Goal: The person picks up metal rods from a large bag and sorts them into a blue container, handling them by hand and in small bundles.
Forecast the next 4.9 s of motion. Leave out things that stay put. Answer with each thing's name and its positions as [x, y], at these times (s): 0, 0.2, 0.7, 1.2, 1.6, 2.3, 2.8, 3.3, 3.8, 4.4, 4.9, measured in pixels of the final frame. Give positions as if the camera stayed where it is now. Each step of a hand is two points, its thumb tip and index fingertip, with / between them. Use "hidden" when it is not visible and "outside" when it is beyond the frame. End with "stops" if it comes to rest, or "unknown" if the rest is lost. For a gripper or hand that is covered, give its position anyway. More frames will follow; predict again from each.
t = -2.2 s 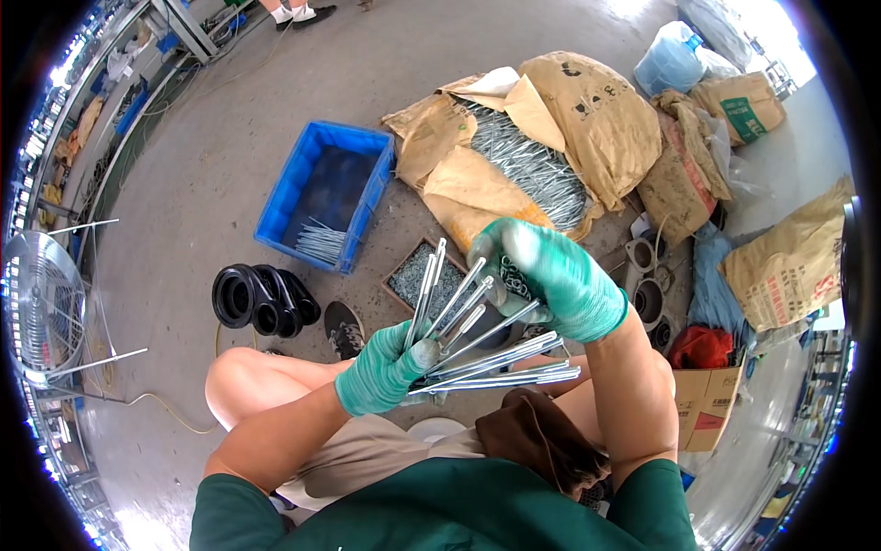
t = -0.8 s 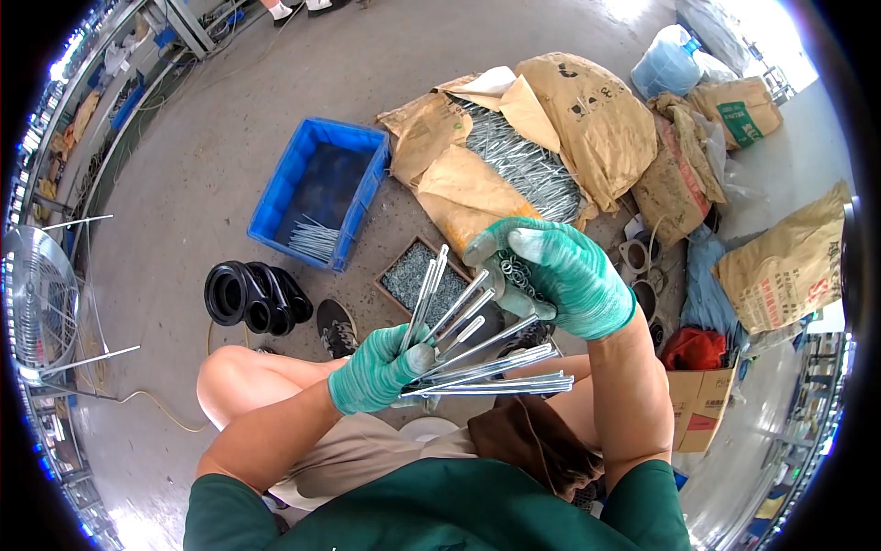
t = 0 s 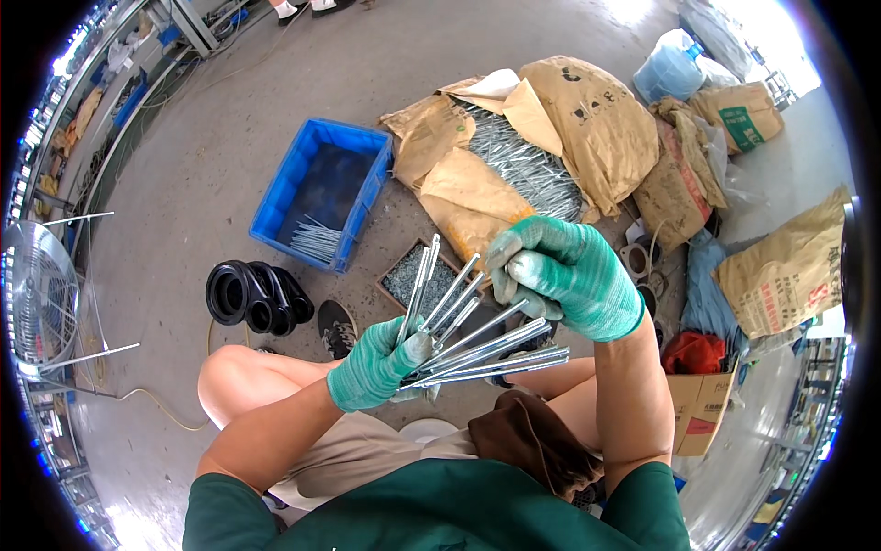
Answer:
bundle of long silver metal rods: [454, 337] [457, 341] [462, 350] [464, 350] [468, 361] [469, 367] [471, 368] [473, 370] [470, 371] [473, 371] [473, 389]
left hand: [430, 338]/[435, 349] [430, 341]/[435, 353] [431, 352]/[437, 357] [427, 348]/[443, 364] [435, 355]/[450, 372] [440, 359]/[454, 378] [438, 364]/[453, 377] [442, 367]/[452, 384] [441, 366]/[451, 385] [442, 367]/[451, 384] [440, 382]/[448, 398]
right hand: [516, 263]/[497, 259] [505, 277]/[491, 255] [509, 256]/[487, 254] [499, 258]/[478, 254] [497, 266]/[474, 263] [492, 272]/[480, 272] [493, 251]/[480, 259] [490, 252]/[468, 266] [488, 253]/[468, 270] [494, 241]/[479, 253] [497, 279]/[482, 278]

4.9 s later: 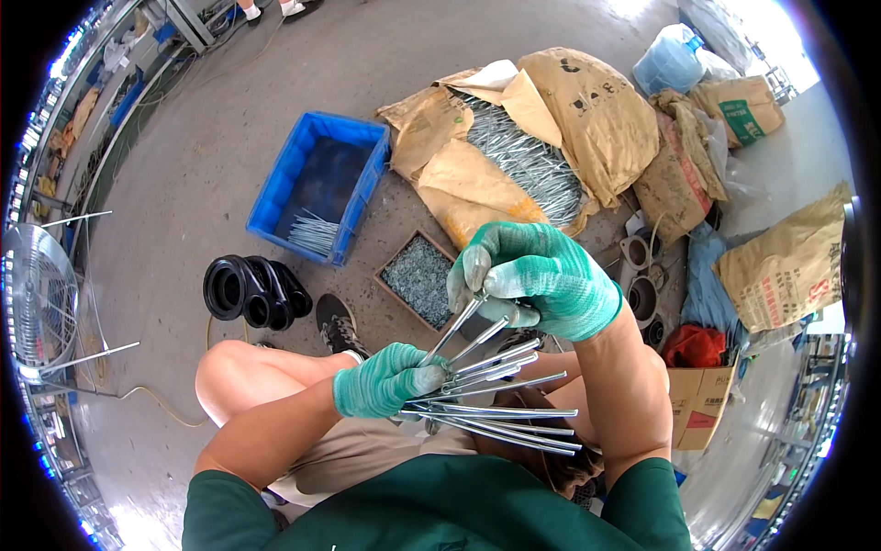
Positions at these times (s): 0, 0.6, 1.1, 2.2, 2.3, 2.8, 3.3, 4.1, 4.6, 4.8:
bundle of long silver metal rods: [471, 383] [470, 382] [457, 358] [401, 233] [406, 227] [454, 227] [438, 250] [463, 283] [355, 142] [324, 194]
left hand: [438, 376]/[446, 392] [441, 375]/[445, 394] [425, 351]/[443, 362] [391, 267]/[412, 258] [411, 278]/[423, 255] [458, 318]/[448, 248] [334, 222]/[425, 191] [418, 241]/[446, 276] [353, 256]/[336, 223] [317, 272]/[324, 218]
right hand: [493, 270]/[478, 270] [478, 282]/[459, 288] [472, 217]/[480, 252] [395, 239]/[381, 189] [394, 236]/[379, 192] [420, 190]/[419, 204] [382, 276]/[386, 175] [504, 219]/[505, 278] [335, 144]/[347, 152] [306, 200]/[314, 195]

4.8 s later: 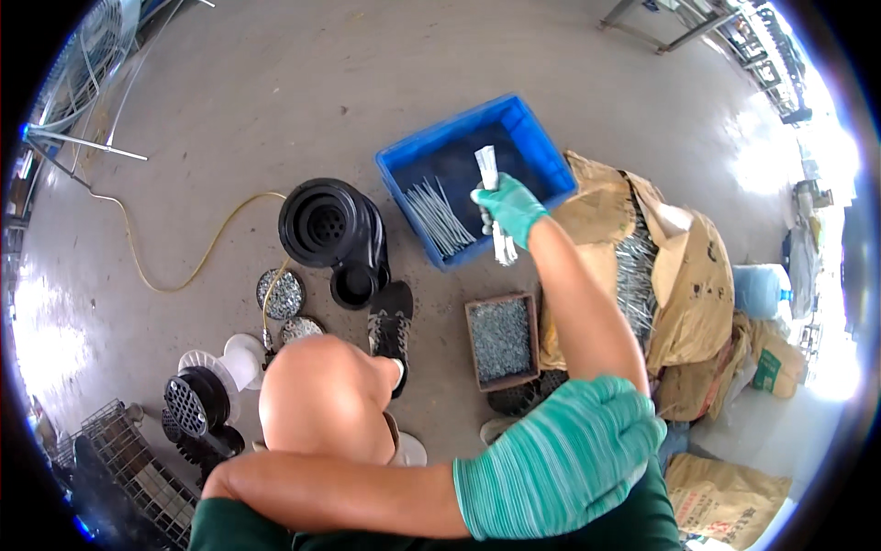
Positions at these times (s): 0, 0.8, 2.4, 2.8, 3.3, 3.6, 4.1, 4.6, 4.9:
bundle of long silver metal rods: [496, 204] [434, 217] hidden hidden hidden hidden hidden hidden hidden
bundle of long silver metal rods: hidden hidden hidden [644, 336] [657, 343] [679, 335] [691, 369] [676, 406] [650, 404]
left hand: [634, 464]/[656, 413] [509, 337]/[496, 274] [588, 439]/[598, 411] [581, 448]/[593, 420] [572, 460]/[580, 440] [571, 467]/[574, 441] [573, 463]/[571, 438] [677, 403]/[671, 355] [664, 340]/[664, 346]
right hand: [475, 194]/[483, 193] [455, 220]/[459, 216] [617, 337]/[614, 335] [638, 341]/[633, 335] [657, 350]/[656, 346] [674, 350]/[675, 355] [682, 374]/[677, 383] [660, 425]/[643, 425] [636, 413]/[616, 402]

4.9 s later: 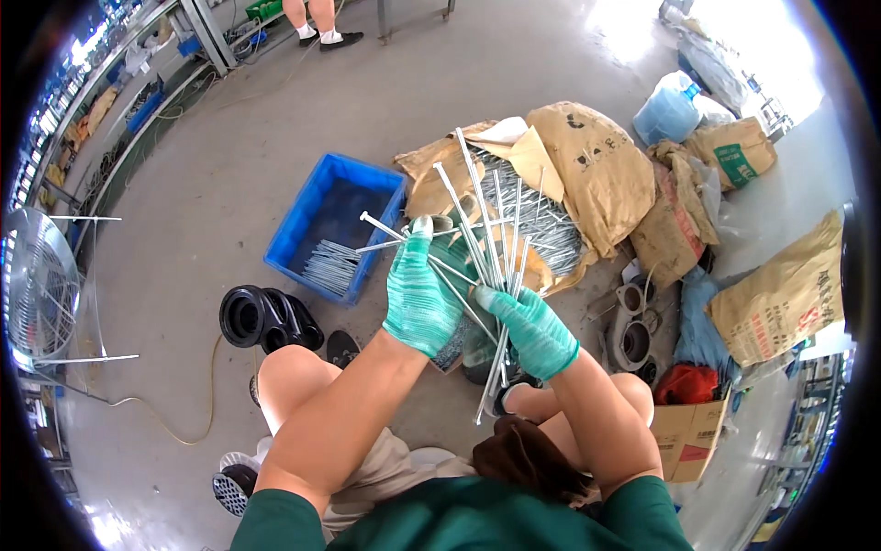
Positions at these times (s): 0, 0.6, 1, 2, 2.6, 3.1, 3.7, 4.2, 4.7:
bundle of long silver metal rods: [493, 273] [447, 287] [446, 277] [376, 236] [469, 299] [490, 310] [452, 306] [457, 319] [482, 355]
left hand: [427, 220]/[451, 223] [390, 218]/[447, 225] [388, 230]/[465, 216] [436, 217]/[429, 186] [505, 291]/[494, 263] [510, 319]/[509, 277] [478, 319]/[486, 318] [483, 340]/[488, 334] [494, 380]/[502, 372]
right hand: [482, 289]/[468, 295] [449, 339]/[460, 352] [446, 324]/[458, 341] [484, 256]/[452, 280] [483, 266]/[459, 267] [490, 267]/[455, 260] [502, 283]/[492, 266] [505, 283]/[496, 261] [536, 308]/[515, 285]

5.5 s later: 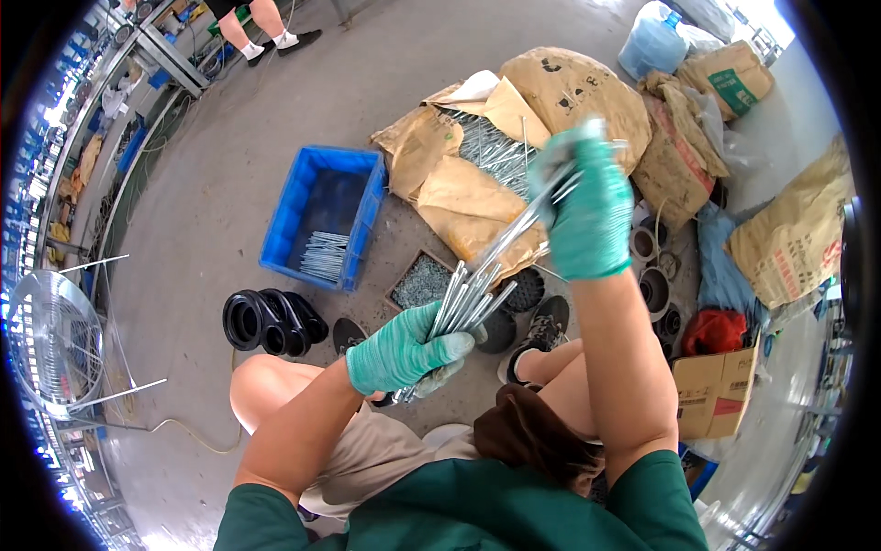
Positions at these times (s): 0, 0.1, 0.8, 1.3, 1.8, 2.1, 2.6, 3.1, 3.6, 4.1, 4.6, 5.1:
bundle of long silver metal rods: [454, 320] [446, 321] [393, 272] [443, 302] [466, 282] [472, 272] [463, 271] [437, 257] [321, 218] [275, 237] [284, 243] [318, 238]
left hand: [469, 338]/[478, 337] [472, 340]/[477, 339] [394, 265]/[417, 257] [458, 305]/[466, 327] [413, 255]/[461, 244] [410, 265]/[451, 278] [483, 322]/[472, 333] [464, 298]/[458, 311] [364, 259]/[373, 264] [285, 244]/[304, 234] [295, 251]/[314, 238] [336, 279]/[352, 281]
right hand: [587, 129]/[560, 163] [624, 116]/[589, 143] [405, 368]/[393, 343] [425, 274]/[413, 286] [417, 292]/[424, 256] [463, 229]/[438, 227] [463, 261]/[491, 264] [443, 522]/[454, 498] [454, 506]/[463, 489] [448, 317]/[434, 306] [449, 303]/[448, 302] [446, 281]/[441, 289]

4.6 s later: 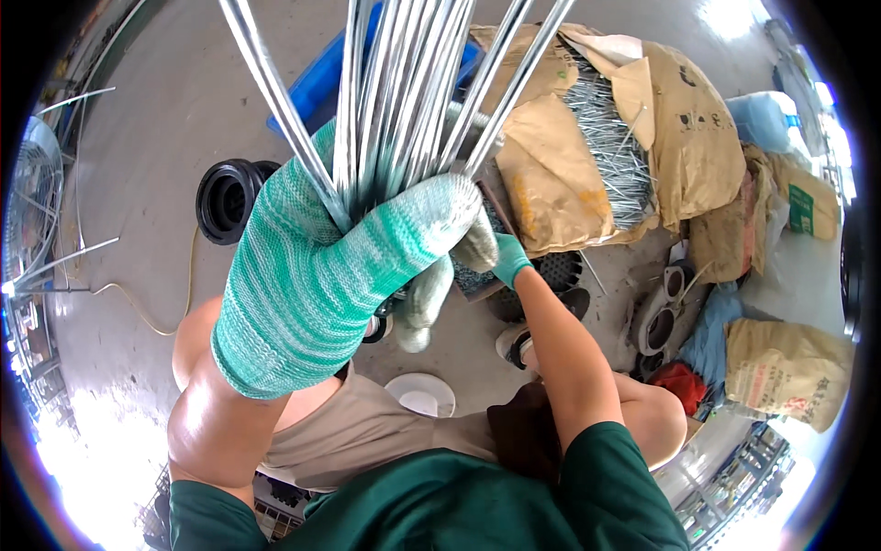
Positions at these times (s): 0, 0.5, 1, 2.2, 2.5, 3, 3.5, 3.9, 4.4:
bundle of long silver metal rods: [399, 138] [485, 166] [497, 251] [524, 282] [523, 292] [519, 292] [520, 301] [522, 314] [526, 321]
left hand: [447, 183]/[451, 150] [492, 263]/[494, 261] [506, 334]/[496, 319] [523, 344]/[506, 332] [516, 354]/[504, 332] [511, 355]/[502, 337] [512, 364]/[499, 350] [510, 378]/[498, 358] [511, 379]/[502, 357]
right hand: [476, 244]/[473, 241] [527, 249]/[513, 254] [691, 296]/[678, 277] [722, 339]/[703, 323] [709, 326]/[680, 310] [710, 343]/[686, 325] [701, 356]/[682, 332] [727, 323]/[694, 304] [711, 328]/[668, 310]

